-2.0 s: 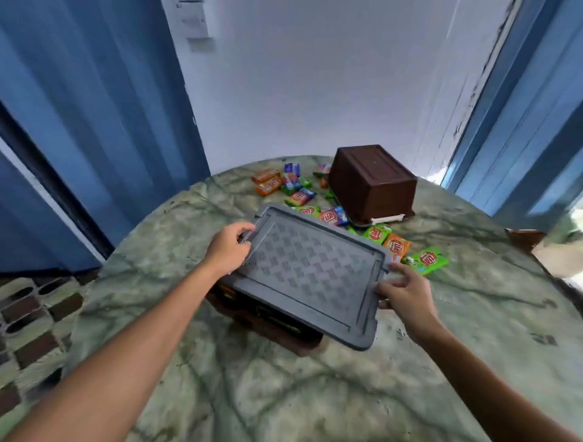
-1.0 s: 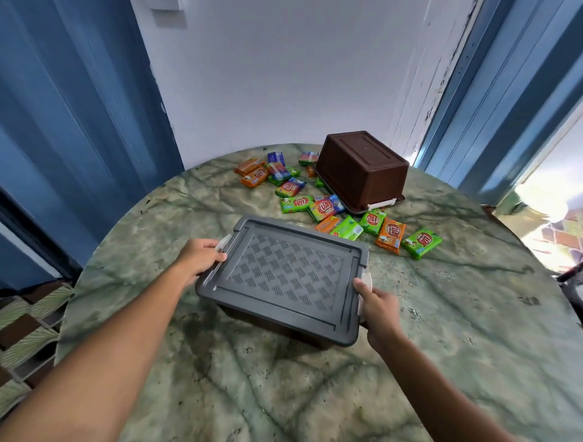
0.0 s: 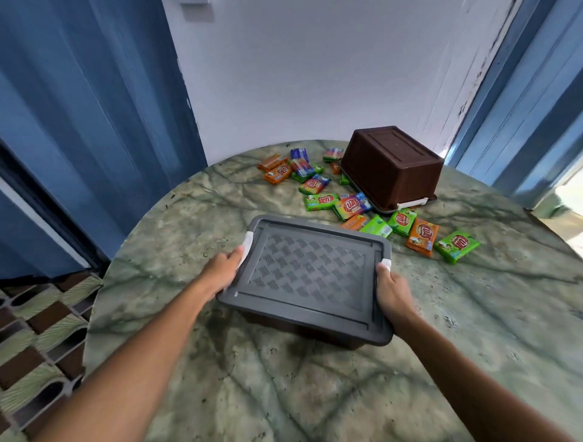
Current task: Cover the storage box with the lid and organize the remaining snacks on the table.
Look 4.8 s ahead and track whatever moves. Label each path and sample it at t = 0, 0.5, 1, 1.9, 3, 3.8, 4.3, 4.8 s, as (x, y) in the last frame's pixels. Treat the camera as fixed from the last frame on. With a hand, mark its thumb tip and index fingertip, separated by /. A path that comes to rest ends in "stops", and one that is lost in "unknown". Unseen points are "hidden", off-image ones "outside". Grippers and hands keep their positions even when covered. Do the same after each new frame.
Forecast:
gray patterned lid: (309, 274) (247, 266) (246, 266) (257, 257) stops
brown storage box: (302, 324) (250, 312) (248, 311) (270, 294) stops
left hand: (243, 244)/(246, 259) (176, 255)/(177, 282) (173, 259)/(171, 278) (494, 237)/(452, 221) (478, 201)/(460, 188) (491, 198)/(450, 204) (457, 183)/(426, 189) (420, 173)/(403, 176)
right hand: (383, 260)/(365, 279) (314, 237)/(310, 253) (304, 243)/(312, 251) (519, 245)/(491, 208) (512, 195)/(487, 176) (477, 184)/(453, 174) (459, 162)/(442, 156) (438, 145)/(424, 142)

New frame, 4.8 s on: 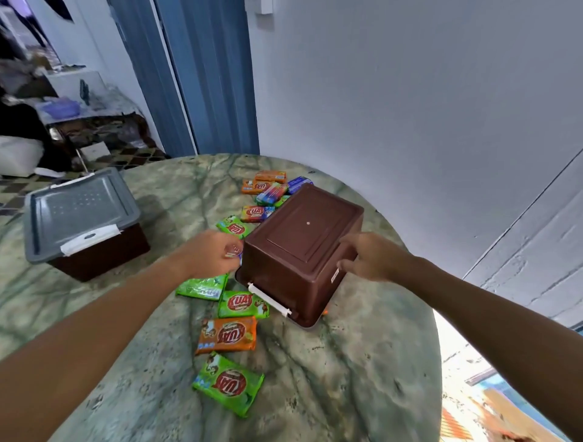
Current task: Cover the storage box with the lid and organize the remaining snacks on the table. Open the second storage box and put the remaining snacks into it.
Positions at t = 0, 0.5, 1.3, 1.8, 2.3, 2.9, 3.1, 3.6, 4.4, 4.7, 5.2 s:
brown storage box: (302, 251) (302, 251) (347, 317) (368, 322) (212, 315) outside outside outside outside stops
gray patterned lid: hidden hidden (340, 257) (376, 270) (227, 242) (54, 396) (57, 396) (74, 391) (52, 384) outside outside
left hand: (239, 259)/(240, 252) (296, 193)/(289, 212) (288, 251)/(291, 252) (333, 260)/(315, 239) (56, 248)/(70, 258) outside outside outside outside outside outside
right hand: (337, 259)/(342, 246) (342, 218)/(326, 234) (397, 243)/(400, 263) (432, 312)/(417, 326) (296, 261)/(287, 255) (85, 364)/(114, 345) (85, 359)/(115, 341) (115, 360)/(111, 370) (90, 366)/(92, 349) outside outside/(10, 318)

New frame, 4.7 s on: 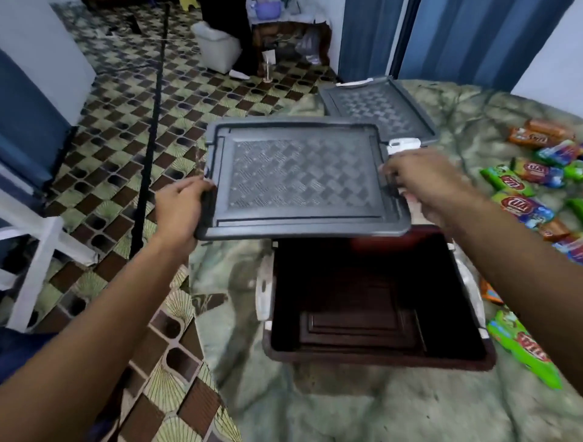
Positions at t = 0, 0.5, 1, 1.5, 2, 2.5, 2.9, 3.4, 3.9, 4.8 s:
brown storage box: (373, 301) (373, 301) (373, 301) (428, 342) (458, 388) (458, 388) (458, 388) (458, 388) (458, 388) (531, 345)
gray patterned lid: (301, 178) (272, 202) (270, 189) stops
orange snack packet: (490, 292) (490, 292) (490, 292) (490, 292) (490, 292) (518, 302) (522, 292) (516, 317) (428, 342) (469, 307)
green snack packet: (526, 346) (526, 346) (526, 346) (526, 346) (526, 346) (517, 340) (548, 345) outside (477, 394) (545, 362)
left hand: (211, 181)/(218, 179) (224, 206)/(208, 199) (289, 228)/(289, 256) (374, 236)/(372, 259) (450, 233)/(446, 235) (509, 310)/(538, 284) (522, 314)/(543, 283) (510, 344)/(570, 316) (422, 341)/(442, 334) (500, 256)/(520, 241)
right hand: (378, 171)/(375, 167) (289, 200)/(300, 195) (433, 216)/(450, 238) outside/(564, 374) outside (518, 350)/(531, 329) (557, 370)/(564, 329) outside (479, 426)/(500, 396) outside

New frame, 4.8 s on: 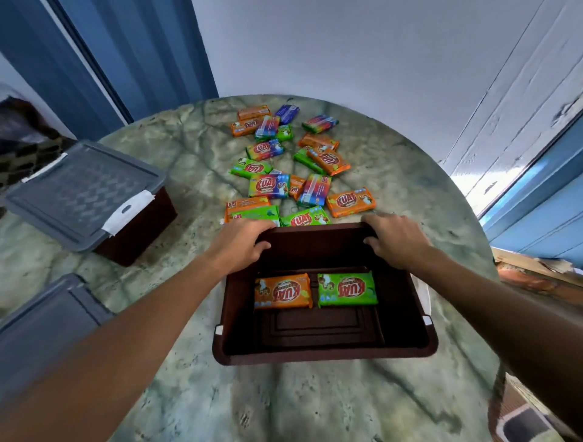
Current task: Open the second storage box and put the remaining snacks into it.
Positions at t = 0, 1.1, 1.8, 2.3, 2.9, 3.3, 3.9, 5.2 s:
brown storage box: (323, 293) (321, 293) (321, 293) (323, 292) (336, 250) stops
green snack packet with barcode: (255, 215) (265, 185) (302, 284) stops
green snack packet: (305, 219) (300, 194) (358, 278) stops
orange snack packet with barcode: (246, 205) (246, 205) (246, 205) (246, 205) (246, 205) (246, 205) (246, 205) (299, 256)
orange snack packet: (351, 201) (351, 201) (351, 201) (351, 201) (351, 201) (351, 201) (351, 201) (344, 249)
left hand: (270, 242)/(273, 220) (272, 206)/(268, 168) (298, 309)/(304, 291) (225, 253)/(229, 264) (245, 213)/(245, 225) (243, 213)/(244, 224) (242, 196)/(236, 193) (290, 265)/(290, 244)
right hand: (364, 238)/(364, 220) (309, 213)/(304, 182) (341, 311)/(346, 302) (403, 252)/(402, 271) (404, 212)/(413, 232) (403, 211)/(412, 232) (379, 160)/(390, 172) (364, 261)/(353, 238)

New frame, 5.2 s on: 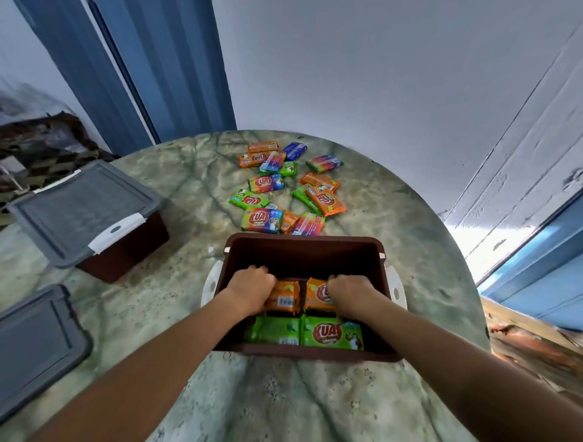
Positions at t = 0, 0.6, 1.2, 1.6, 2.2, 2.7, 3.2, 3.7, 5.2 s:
brown storage box: (306, 296) (306, 291) (327, 281) (327, 281) (327, 281) (333, 269) (331, 270) (347, 247) (353, 239)
orange snack packet with barcode: (278, 296) (292, 279) (292, 279) (292, 279) (292, 279) (292, 279) (292, 279) (292, 279) hidden
orange snack packet: (326, 295) (347, 273) stops
rainbow snack packet: (262, 220) (262, 220) (262, 220) (265, 229) (307, 291) (311, 307) stops
rainbow snack packet with barcode: (308, 225) (308, 225) (308, 225) (299, 240) (343, 284) (362, 293) stops
orange snack packet with barcode: (288, 221) (288, 221) (288, 221) (288, 221) (288, 221) (288, 221) (288, 221) (288, 221) (336, 209)
orange snack packet: (326, 200) (326, 200) (326, 200) (326, 200) (326, 200) (326, 200) (326, 200) (326, 200) (366, 193)
left hand: (266, 305)/(270, 282) (226, 256)/(238, 269) (250, 212)/(249, 204) (266, 235)/(273, 207) (321, 285)/(314, 255) (304, 263)/(297, 238) (297, 265)/(279, 227) (313, 237)/(297, 214) (347, 216)/(317, 208)
right hand: (342, 311)/(336, 285) (376, 241)/(381, 266) (342, 192)/(335, 188) (318, 229)/(296, 219) (372, 271)/(361, 244) (359, 231)/(353, 210) (373, 242)/(367, 202) (385, 212)/(372, 180) (381, 205)/(359, 184)

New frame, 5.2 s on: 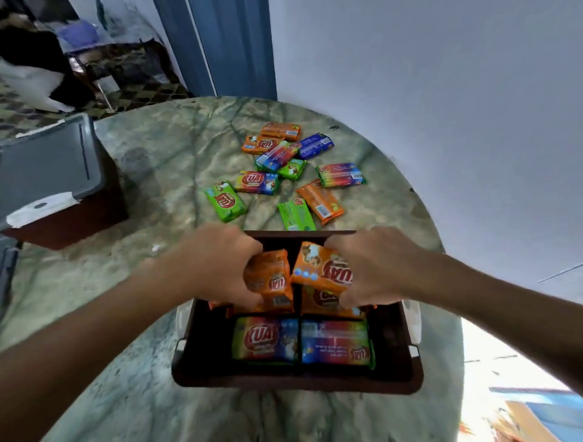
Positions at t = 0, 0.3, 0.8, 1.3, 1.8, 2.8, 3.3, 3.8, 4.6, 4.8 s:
orange snack packet with barcode: (264, 278) (273, 292) (261, 292) (261, 292) (261, 292) (276, 290) (274, 287) (271, 287) (257, 284) (257, 284)
orange snack packet: (324, 268) (325, 298) (336, 299) (336, 299) (336, 299) (318, 283) (317, 281) (320, 293) (322, 286) (322, 286)
green snack packet with barcode: (296, 216) (296, 216) (296, 216) (302, 231) (262, 202) (268, 344) (268, 344) (268, 344) (274, 341) (277, 338)
orange snack packet with barcode: (321, 201) (321, 201) (321, 201) (316, 200) (320, 189) (342, 346) (342, 346) (342, 346) (336, 345) (336, 342)
left hand: (264, 303)/(252, 261) (264, 309)/(263, 271) (249, 220)/(264, 210) (284, 230)/(318, 209) (255, 221)/(263, 182) (258, 326)/(276, 280) (270, 309)/(282, 271) (266, 313)/(279, 270) (269, 344)/(284, 300) (267, 355)/(290, 312)
right hand: (333, 299)/(325, 247) (347, 303)/(333, 274) (331, 195)/(323, 186) (317, 216)/(321, 197) (324, 211)/(321, 180) (328, 307)/(326, 284) (325, 300)/(313, 266) (332, 304)/(316, 265) (329, 338)/(320, 299) (336, 360)/(319, 325)

